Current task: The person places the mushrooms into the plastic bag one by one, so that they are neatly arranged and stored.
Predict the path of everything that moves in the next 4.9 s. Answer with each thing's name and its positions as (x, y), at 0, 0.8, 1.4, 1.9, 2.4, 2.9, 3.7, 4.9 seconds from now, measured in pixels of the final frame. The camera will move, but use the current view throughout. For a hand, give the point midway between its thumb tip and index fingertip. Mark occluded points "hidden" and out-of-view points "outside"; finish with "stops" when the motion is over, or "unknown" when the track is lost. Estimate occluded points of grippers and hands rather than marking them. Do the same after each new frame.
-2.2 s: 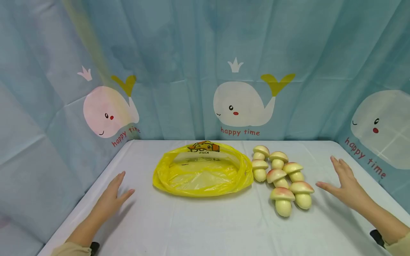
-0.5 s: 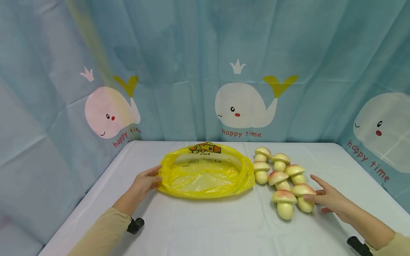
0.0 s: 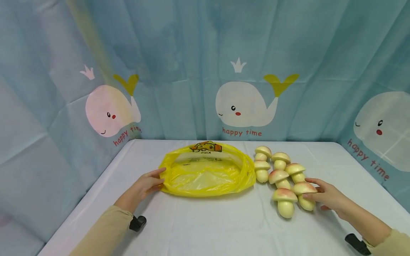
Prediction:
cream toy mushroom with pink-tinged cap: (306, 195) (307, 182) (289, 173) (275, 162) (260, 157) (246, 153) (224, 154) (201, 156)
right hand: (302, 187) (308, 178) (288, 169) (273, 158) (258, 154) (243, 150) (220, 151) (199, 154)

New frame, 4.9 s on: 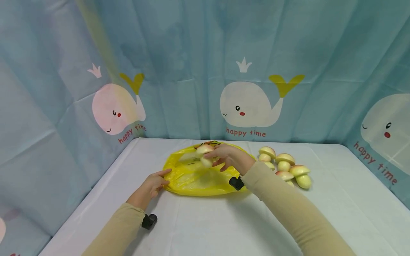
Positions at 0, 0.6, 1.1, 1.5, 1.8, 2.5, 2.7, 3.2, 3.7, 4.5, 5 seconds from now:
cream toy mushroom with pink-tinged cap: (206, 155) (200, 158) (193, 162) stops
right hand: (203, 154) (196, 159) (191, 165) (189, 166) (188, 169) (190, 167) (193, 166) (206, 160) (216, 159) (246, 161) (266, 165)

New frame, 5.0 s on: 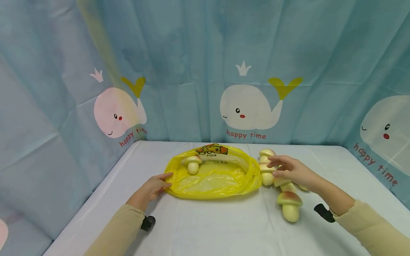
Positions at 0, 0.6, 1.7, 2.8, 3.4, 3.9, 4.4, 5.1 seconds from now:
cream toy mushroom with pink-tinged cap: (290, 206) (290, 206) (289, 206) (272, 182) (269, 174) (268, 170) (259, 166) (249, 161)
right hand: (267, 168) (277, 186) (280, 200) (269, 176) (266, 168) (267, 164) (257, 161) (247, 157)

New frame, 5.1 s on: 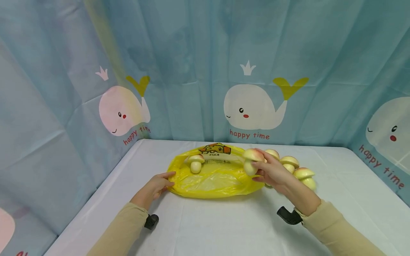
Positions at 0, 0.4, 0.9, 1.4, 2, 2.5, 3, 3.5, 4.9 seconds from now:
cream toy mushroom with pink-tinged cap: (252, 161) (246, 157) (239, 156) (230, 156) (222, 159) (214, 160) stops
right hand: (250, 157) (242, 157) (236, 155) (225, 157) (217, 160) (210, 161) stops

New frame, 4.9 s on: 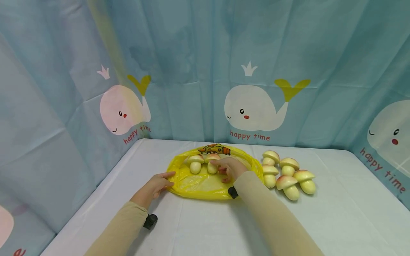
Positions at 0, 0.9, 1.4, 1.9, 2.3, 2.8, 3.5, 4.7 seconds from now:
right hand: (211, 164) (223, 158) (232, 159) (246, 161) (257, 161) (270, 162) (287, 162) (300, 170)

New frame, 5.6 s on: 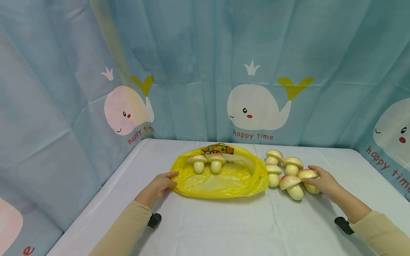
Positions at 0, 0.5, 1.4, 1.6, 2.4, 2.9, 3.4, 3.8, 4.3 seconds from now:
cream toy mushroom with pink-tinged cap: (310, 180) (312, 179) (307, 171) (303, 170) (289, 163) (277, 158) (268, 156) (261, 154) (245, 156)
right hand: (304, 172) (307, 170) (305, 161) (301, 161) (286, 157) (276, 152) (266, 153) (257, 152) (242, 156)

